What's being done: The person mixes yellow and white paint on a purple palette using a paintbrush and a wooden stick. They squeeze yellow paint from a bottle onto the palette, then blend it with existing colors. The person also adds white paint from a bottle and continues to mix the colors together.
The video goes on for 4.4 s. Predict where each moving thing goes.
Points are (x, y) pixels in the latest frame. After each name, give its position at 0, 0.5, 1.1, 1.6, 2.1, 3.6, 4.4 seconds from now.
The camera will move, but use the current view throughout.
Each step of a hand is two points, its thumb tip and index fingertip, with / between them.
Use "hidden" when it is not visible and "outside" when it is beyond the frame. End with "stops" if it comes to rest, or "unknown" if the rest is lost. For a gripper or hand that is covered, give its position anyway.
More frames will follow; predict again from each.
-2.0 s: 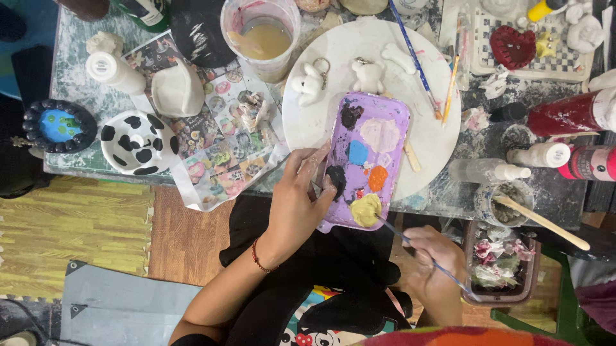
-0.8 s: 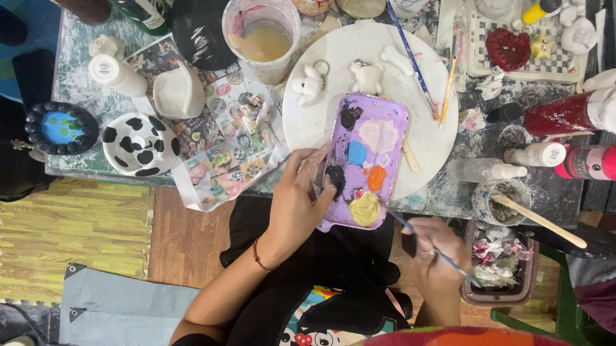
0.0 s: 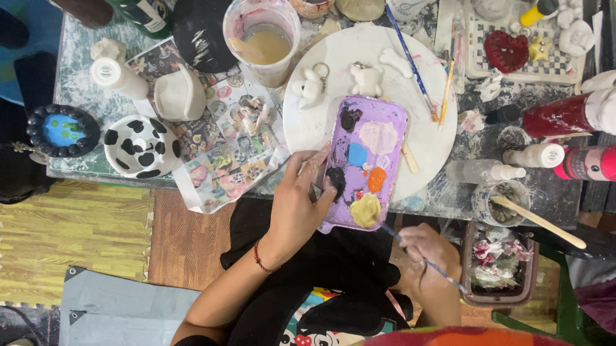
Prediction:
blue paintbrush: (420, 255) (412, 254) (419, 258) (415, 258) (431, 242) (415, 254) (424, 257)
right hand: (408, 242)/(408, 238) (409, 245)/(408, 245) (410, 246)/(409, 241) (407, 241)/(404, 237) (428, 237)/(426, 233) (412, 249)/(410, 239) (414, 265)/(421, 243)

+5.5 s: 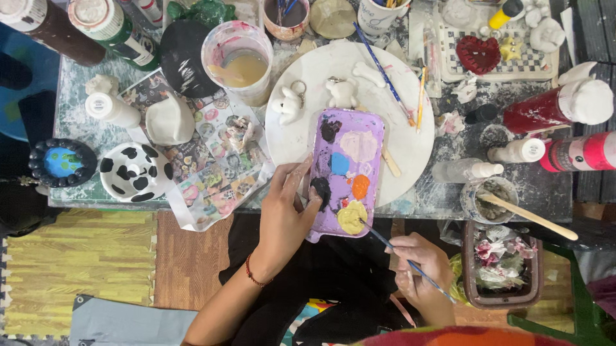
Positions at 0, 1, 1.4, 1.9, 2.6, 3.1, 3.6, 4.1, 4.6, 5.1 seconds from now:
blue paintbrush: (406, 259) (412, 258) (409, 253) (412, 265) (408, 261) (403, 261) (402, 258) (417, 264) (434, 266) (440, 259)
left hand: (315, 194)/(311, 159) (316, 194)/(310, 157) (317, 192)/(311, 154) (316, 192)/(312, 156) (315, 191)/(311, 155) (317, 192)/(312, 153) (317, 194)/(312, 155) (320, 194)/(314, 158) (289, 163)/(286, 159) (284, 143)/(282, 145)
right hand: (395, 268)/(405, 247) (408, 265)/(411, 252) (406, 256)/(410, 245) (406, 257)/(408, 247) (405, 260)/(408, 246) (397, 259)/(396, 248) (399, 260)/(399, 245) (420, 258)/(417, 244) (439, 237)/(429, 228) (434, 220)/(421, 212)

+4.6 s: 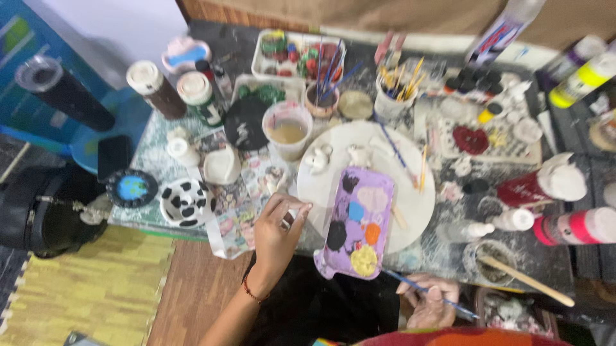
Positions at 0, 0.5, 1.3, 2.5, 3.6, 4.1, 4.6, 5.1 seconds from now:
blue paintbrush: (425, 291) (433, 291) (418, 249) (409, 243) stops
small white paint bottle: (185, 153) (185, 153) (185, 153) (185, 153) (242, 179) (325, 211) (373, 220) (393, 204)
left hand: (309, 209)/(307, 205) (307, 192)/(305, 193) (316, 208)/(310, 209) (294, 214)/(288, 218) (229, 194)/(224, 167) (339, 217)/(321, 193) (365, 236)/(361, 197) (372, 174)/(357, 192)
right hand: (439, 291)/(430, 284) (434, 276)/(422, 269) (423, 250)/(412, 253) (421, 243)/(431, 228) (289, 221)/(293, 179) (335, 231)/(338, 198) (362, 236)/(379, 207) (393, 216)/(408, 195)

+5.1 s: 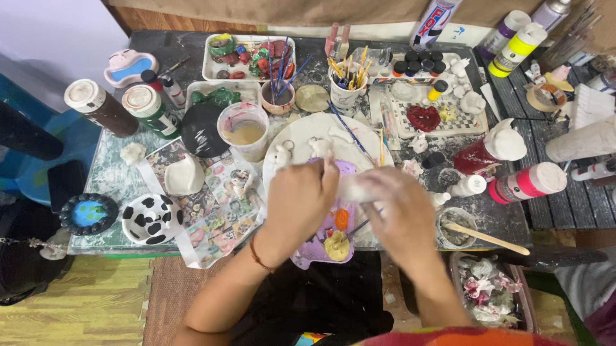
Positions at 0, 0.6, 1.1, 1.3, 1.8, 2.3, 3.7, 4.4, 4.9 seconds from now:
small white paint bottle: (358, 188) (366, 170) (324, 190) (296, 181) (299, 175) (294, 180) (285, 173) stops
white bottle cap: hidden (303, 178) hidden hidden hidden hidden hidden (246, 211) (245, 205)
wooden craft stick: hidden hidden hidden hidden hidden hidden (243, 133) (277, 115) (302, 112)
left hand: (334, 162)/(323, 182) (318, 198)/(310, 164) (323, 206)/(320, 169) (305, 194)/(298, 164) (312, 182)/(297, 162) (305, 188)/(289, 166) (241, 218)/(239, 191) (256, 223)/(242, 209) (248, 217)/(230, 201)
right hand: (361, 200)/(369, 177) (359, 193)/(381, 139) (327, 206)/(337, 157) (373, 181)/(375, 162) (367, 192)/(380, 188) (370, 181)/(381, 175) (248, 142)/(237, 132) (294, 108)/(297, 95) (344, 99)/(349, 108)

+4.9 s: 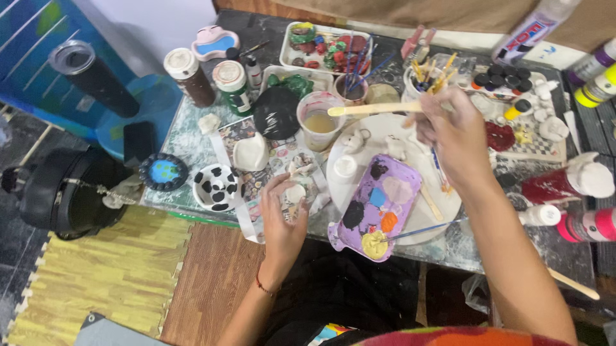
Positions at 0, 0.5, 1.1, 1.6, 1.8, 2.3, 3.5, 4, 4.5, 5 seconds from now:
wooden craft stick: (377, 109) (610, 262) (578, 292) (588, 251) (594, 253) (602, 243) (569, 302) (545, 292) (527, 319) (520, 327)
crumpled white tissue: (492, 159) (492, 159) (492, 159) (520, 169) (534, 174) (578, 190) (569, 317) (569, 310) (578, 296) (574, 301)
left hand: (306, 202)/(294, 183) (445, 293)/(457, 283) (485, 241)/(498, 231) (477, 154)/(476, 156) (472, 153)/(470, 154) (580, 201)/(584, 191) (549, 309)/(553, 297) (558, 315)/(566, 293) (573, 305)/(578, 274) (569, 307)/(572, 271)
right hand: (427, 101)/(430, 110) outside (601, 343)/outside (587, 301)/(589, 304) (588, 301)/(590, 301) (606, 294)/(594, 270) outside (547, 344)/(553, 339) outside outside

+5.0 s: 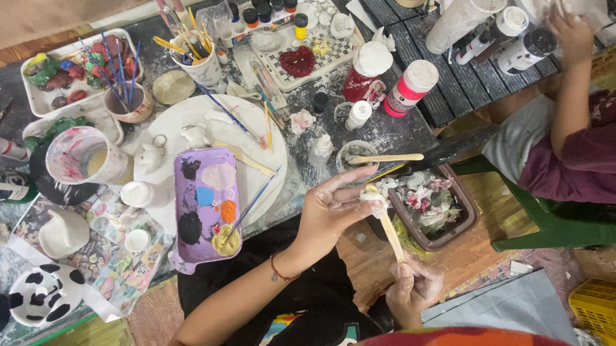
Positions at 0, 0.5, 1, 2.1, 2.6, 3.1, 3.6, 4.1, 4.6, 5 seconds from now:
wooden craft stick: (387, 225) (386, 224) (391, 225) (408, 247) (419, 248) (412, 222) (468, 166) (394, 150) (410, 152) (411, 182)
crumpled white tissue: (374, 200) (367, 194) (370, 193) (367, 205) (373, 204) (372, 210) (364, 130) (367, 129) (341, 115) hidden
left hand: (374, 207)/(372, 169) (367, 199)/(365, 169) (370, 199)/(365, 168) (364, 216)/(369, 195) (367, 219)/(374, 190) (365, 224)/(372, 197) (362, 147)/(362, 124) (362, 140)/(368, 127) (338, 113)/(331, 97) (303, 111)/(299, 88)
right hand: (405, 268)/(415, 262) (409, 264)/(414, 258) (418, 264)/(423, 261) (452, 274)/(461, 267) (464, 250)/(450, 246) (458, 225)/(447, 220) (459, 210)/(466, 208) (425, 180)/(421, 168) (426, 182)/(433, 173) (440, 189)/(447, 191)

